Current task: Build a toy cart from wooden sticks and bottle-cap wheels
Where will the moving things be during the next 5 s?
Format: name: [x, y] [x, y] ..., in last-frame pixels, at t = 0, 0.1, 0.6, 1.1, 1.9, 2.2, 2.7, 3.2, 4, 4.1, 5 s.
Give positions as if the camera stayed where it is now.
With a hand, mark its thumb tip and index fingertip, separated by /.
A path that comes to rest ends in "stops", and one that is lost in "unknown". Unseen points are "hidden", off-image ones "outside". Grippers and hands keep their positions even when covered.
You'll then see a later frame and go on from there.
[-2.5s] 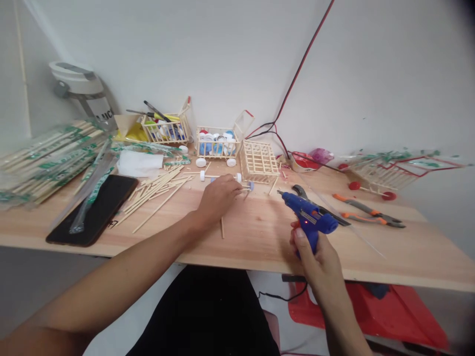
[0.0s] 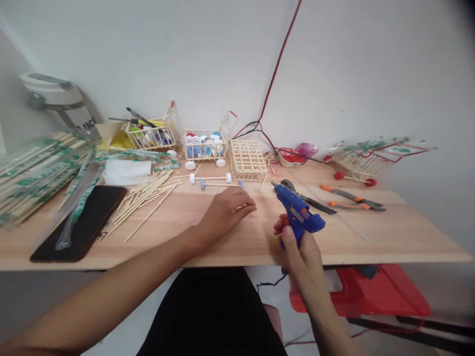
blue hot glue gun: [298, 213] [297, 212] [291, 200] [278, 195] [280, 201] [279, 202] [278, 200] [280, 201] [280, 205] stops
long translucent glue stick: [349, 224] [349, 224] [349, 224] [340, 214] outside [454, 272] [417, 267] [394, 270] [390, 256] [386, 258] [384, 265]
left hand: [256, 207]/[257, 210] [264, 218]/[268, 216] [298, 231]/[295, 215] [281, 223]/[284, 207] [279, 228]/[286, 214] [281, 230]/[289, 213] [288, 236]/[289, 217] [291, 239]/[285, 223] [286, 238]/[279, 229] [285, 239]/[278, 229] [286, 245]/[279, 234]
right hand: [287, 227]/[281, 217] [286, 225]/[279, 211] [295, 220]/[287, 196] [355, 226]/[358, 232] [367, 225]/[372, 222] [332, 220]/[337, 215] [327, 221]/[328, 219] [321, 222]/[321, 218] [322, 218]/[321, 229] [320, 217]/[318, 228] [322, 223]/[322, 250]

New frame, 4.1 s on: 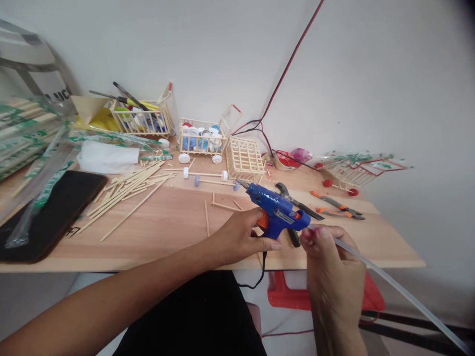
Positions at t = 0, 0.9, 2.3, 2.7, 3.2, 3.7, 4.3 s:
blue hot glue gun: [278, 211] [278, 214] [275, 213] [274, 211] [278, 217] [302, 216] [297, 225]
long translucent glue stick: [385, 274] [383, 280] [382, 279] [382, 281] [380, 279] [400, 268] [387, 251]
thin wooden stick: [225, 208] [225, 208] [225, 208] [225, 208] [225, 208] [225, 208] [238, 207]
left hand: [283, 246]/[275, 235] [284, 253]/[276, 239] [284, 253]/[276, 239] [285, 249]/[279, 237] [296, 269]/[291, 246] [250, 241]/[258, 238] [238, 207]/[237, 214]
right hand: [319, 226]/[316, 236] [321, 232]/[318, 259] [316, 227]/[317, 256] [320, 225]/[303, 250] [274, 234]/[266, 234] [300, 228]/[282, 227] [295, 233]/[290, 246]

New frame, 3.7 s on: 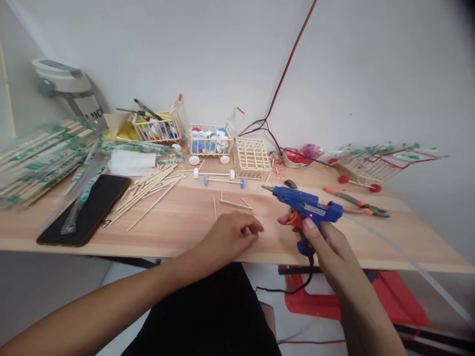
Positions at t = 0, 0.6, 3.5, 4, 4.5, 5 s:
blue hot glue gun: [307, 209] [303, 218] hidden hidden hidden [299, 212]
long translucent glue stick: [405, 255] [395, 240] hidden hidden hidden [386, 240]
thin wooden stick: [235, 205] [244, 203] [242, 198] [241, 197] stops
left hand: [255, 234]/[264, 231] [245, 203]/[244, 210] [244, 199]/[245, 201] stops
right hand: [303, 220]/[288, 220] [300, 226]/[297, 240] unknown

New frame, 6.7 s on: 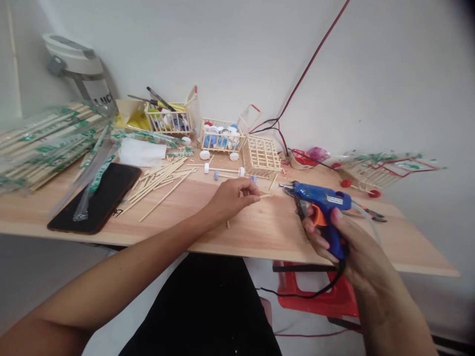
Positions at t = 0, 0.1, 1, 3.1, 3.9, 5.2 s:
blue hot glue gun: [321, 203] [318, 203] [321, 204] [362, 202] stops
long translucent glue stick: [370, 221] [374, 226] [390, 232] hidden hidden hidden
thin wooden stick: [258, 197] [258, 196] [260, 197] [254, 182] [242, 170] [241, 182]
left hand: [258, 198]/[258, 198] [260, 198]/[260, 198] [262, 197]/[263, 197] [262, 186]/[259, 185] [247, 170]/[247, 170] [247, 181]/[246, 179]
right hand: [329, 207]/[310, 214] [324, 207]/[307, 215] [323, 210]/[307, 216] [375, 197]/[360, 204] [254, 163]/[250, 174] [261, 162]/[259, 173]

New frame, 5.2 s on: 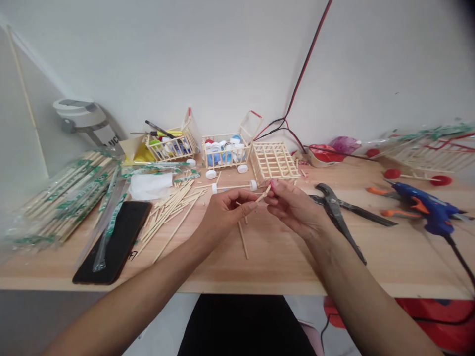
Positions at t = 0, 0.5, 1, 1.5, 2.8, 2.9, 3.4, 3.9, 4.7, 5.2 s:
thin wooden stick: [252, 206] [252, 207] [251, 213] [252, 214] [251, 217] [251, 217] [250, 217] [251, 212] stops

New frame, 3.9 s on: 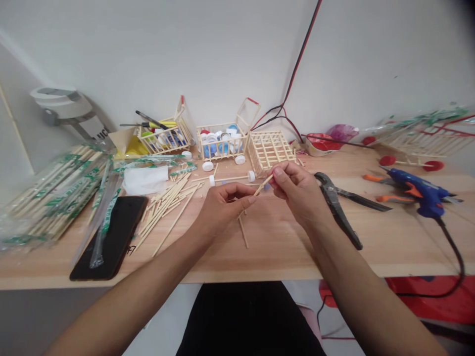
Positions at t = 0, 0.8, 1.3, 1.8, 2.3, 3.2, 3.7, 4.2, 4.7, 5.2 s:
right hand: [273, 168]/[273, 178] [271, 170]/[273, 182] [271, 172]/[271, 182] [269, 179]/[269, 179] [268, 183]/[268, 180] [273, 173]/[271, 181] [276, 174]/[273, 177] [273, 181]/[270, 180] [270, 186]/[266, 184] [267, 189]/[264, 188]

